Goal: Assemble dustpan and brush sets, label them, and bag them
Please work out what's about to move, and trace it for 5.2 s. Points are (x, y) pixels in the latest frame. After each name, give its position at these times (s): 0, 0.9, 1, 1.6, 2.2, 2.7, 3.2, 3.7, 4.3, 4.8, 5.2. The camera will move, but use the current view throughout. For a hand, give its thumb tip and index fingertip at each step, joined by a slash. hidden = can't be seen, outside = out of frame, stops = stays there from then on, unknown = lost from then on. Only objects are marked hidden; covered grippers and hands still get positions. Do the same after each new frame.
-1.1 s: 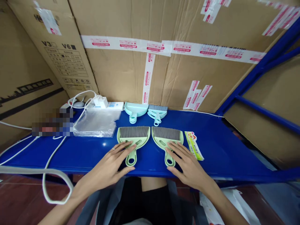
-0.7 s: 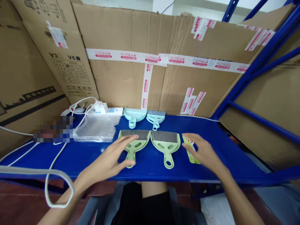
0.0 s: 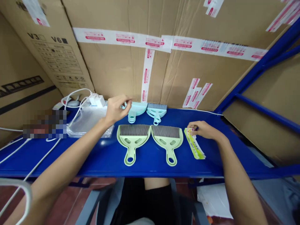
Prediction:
yellow-green paper label: hidden (171, 125) (154, 120) (135, 131) stops
yellow-green paper label: (195, 144) (181, 126) (162, 125) (169, 128) (165, 130) stops
left hand: (131, 101)/(135, 102) (138, 110)/(141, 108) (145, 117)/(150, 112) (134, 126)/(137, 127) (135, 131)/(139, 128) (133, 132)/(138, 128) (134, 132)/(138, 129) (137, 127)/(138, 126) (139, 121)/(139, 122) stops
right hand: (188, 133)/(189, 131) (184, 113)/(183, 110) (170, 115)/(168, 106) (173, 125)/(178, 122) (165, 134)/(162, 128) (165, 134)/(161, 126) (166, 134)/(162, 126) (168, 125)/(164, 123) (163, 126)/(159, 128) (166, 124)/(162, 124) (162, 128)/(158, 128)

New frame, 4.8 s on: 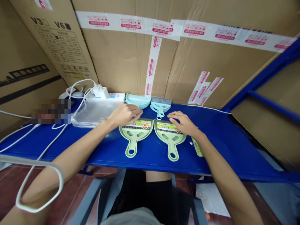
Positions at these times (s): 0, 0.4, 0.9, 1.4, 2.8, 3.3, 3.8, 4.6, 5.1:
green dustpan and brush set: (170, 135) (170, 135) (170, 135) (170, 135) (171, 137) (177, 134) (162, 118) (162, 123) (159, 122)
yellow-green paper label: (169, 127) (168, 127) (169, 127) (170, 128) (171, 130) (176, 126) (169, 115) (171, 122) (168, 122)
left hand: (141, 112)/(140, 114) (142, 113)/(140, 114) (142, 114)/(140, 115) (141, 116)/(140, 118) (142, 117)/(141, 119) (148, 114)/(148, 116) (156, 125)/(159, 120) (146, 122)/(154, 120) (143, 120)/(152, 120)
right hand: (169, 119)/(166, 119) (165, 123)/(161, 123) (168, 120)/(165, 119) (170, 123)/(168, 120) (180, 151)/(165, 119) (186, 148)/(173, 113) (164, 127)/(171, 106) (172, 114)/(169, 108) (169, 125)/(166, 108)

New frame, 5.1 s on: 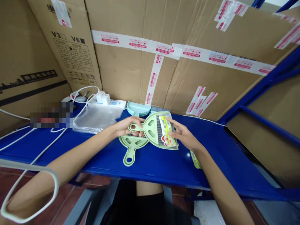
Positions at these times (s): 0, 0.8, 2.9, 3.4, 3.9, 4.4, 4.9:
green dustpan and brush set: (157, 131) (157, 132) (163, 120) (163, 119) (164, 118) (178, 111) (169, 123)
yellow-green paper label: (166, 131) (165, 132) (171, 122) (171, 122) (172, 121) (185, 116) (178, 125)
clear plastic bag: hidden hidden (103, 119) (102, 120) (106, 113) (132, 150) (136, 152)
left hand: (143, 128)/(151, 128) (142, 127)/(150, 130) (100, 107)/(94, 103) (108, 111)/(98, 109) (105, 105)/(103, 104) (145, 135)/(149, 132) (139, 134)/(137, 135)
right hand: (168, 134)/(165, 117) (168, 145)/(163, 117) (170, 133)/(174, 109) (170, 133)/(175, 109) (171, 132)/(176, 108) (182, 123)/(189, 104) (180, 138)/(178, 110)

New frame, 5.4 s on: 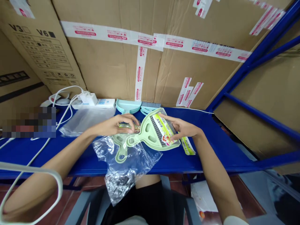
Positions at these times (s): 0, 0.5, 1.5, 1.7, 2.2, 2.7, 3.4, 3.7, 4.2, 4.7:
green dustpan and brush set: (157, 131) (139, 150) (146, 119) (146, 119) (148, 118) (145, 120) (146, 120) (145, 119) (146, 119) (161, 113)
yellow-green paper label: (165, 129) (147, 144) (155, 119) (155, 119) (157, 118) (152, 122) (153, 122) (152, 121) (153, 120) (167, 114)
clear plastic bag: (126, 160) (123, 164) (140, 120) (140, 120) (142, 120) (145, 122) (147, 123) (146, 121) (146, 120) (161, 114)
left hand: (134, 133)/(134, 134) (136, 132)/(137, 132) (129, 110)/(129, 114) (128, 111)/(127, 115) (128, 111)/(130, 117) (127, 111)/(126, 113) (128, 111)/(130, 112) (127, 109)/(128, 111) (128, 110)/(129, 112) (134, 110)/(135, 111)
right hand: (171, 143)/(158, 114) (157, 158)/(140, 125) (154, 131)/(159, 104) (154, 130)/(158, 104) (166, 110)/(163, 105) (164, 113)/(162, 112) (162, 115)/(174, 104) (161, 117)/(159, 115) (157, 119)/(160, 113) (171, 111)/(177, 101)

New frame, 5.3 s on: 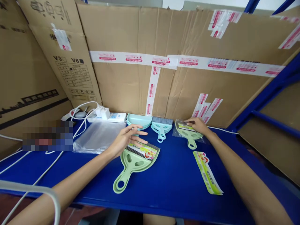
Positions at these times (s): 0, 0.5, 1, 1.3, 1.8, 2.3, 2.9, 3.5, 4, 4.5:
green dustpan and brush set: (138, 159) (138, 159) (138, 159) (138, 159) (134, 158) (136, 166) (141, 175) (166, 130) (172, 126) (176, 123)
yellow-green paper label: (143, 149) (143, 149) (143, 149) (143, 149) (140, 150) (145, 157) (149, 164) (175, 128) (180, 126) (184, 124)
clear plastic bag: (99, 137) (99, 137) (99, 137) (99, 137) (99, 137) (99, 137) (99, 137) (102, 138) (103, 137) (139, 153)
left hand: (141, 128)/(142, 129) (140, 129)/(141, 129) (133, 124)/(134, 124) (131, 125)/(132, 124) (132, 127)/(134, 127) (135, 131)/(137, 132) (134, 130)/(135, 130) (111, 134)/(101, 127) (104, 125)/(100, 126) (127, 128)/(127, 119)

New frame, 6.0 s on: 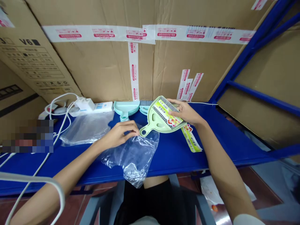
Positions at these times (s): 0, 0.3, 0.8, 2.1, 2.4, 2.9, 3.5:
green dustpan and brush set: (162, 117) (155, 127) (140, 148) (146, 113) (145, 113) (148, 120) (146, 121)
yellow-green paper label: (168, 112) (159, 121) (146, 138) (156, 112) (154, 112) (156, 121) (154, 123)
clear plastic bag: (134, 153) (136, 157) (129, 155) (136, 115) (137, 114) (141, 121) (139, 122)
left hand: (139, 133)/(139, 136) (143, 136)/(144, 138) (143, 136)/(144, 138) (126, 110)/(130, 108) (124, 110)/(129, 109) (128, 113)/(132, 110) (127, 113)/(131, 109)
right hand: (167, 114)/(164, 101) (158, 122)/(154, 109) (142, 136)/(142, 121) (157, 113)/(158, 110) (154, 117)/(156, 111) (161, 107)/(155, 109) (159, 111)/(159, 113)

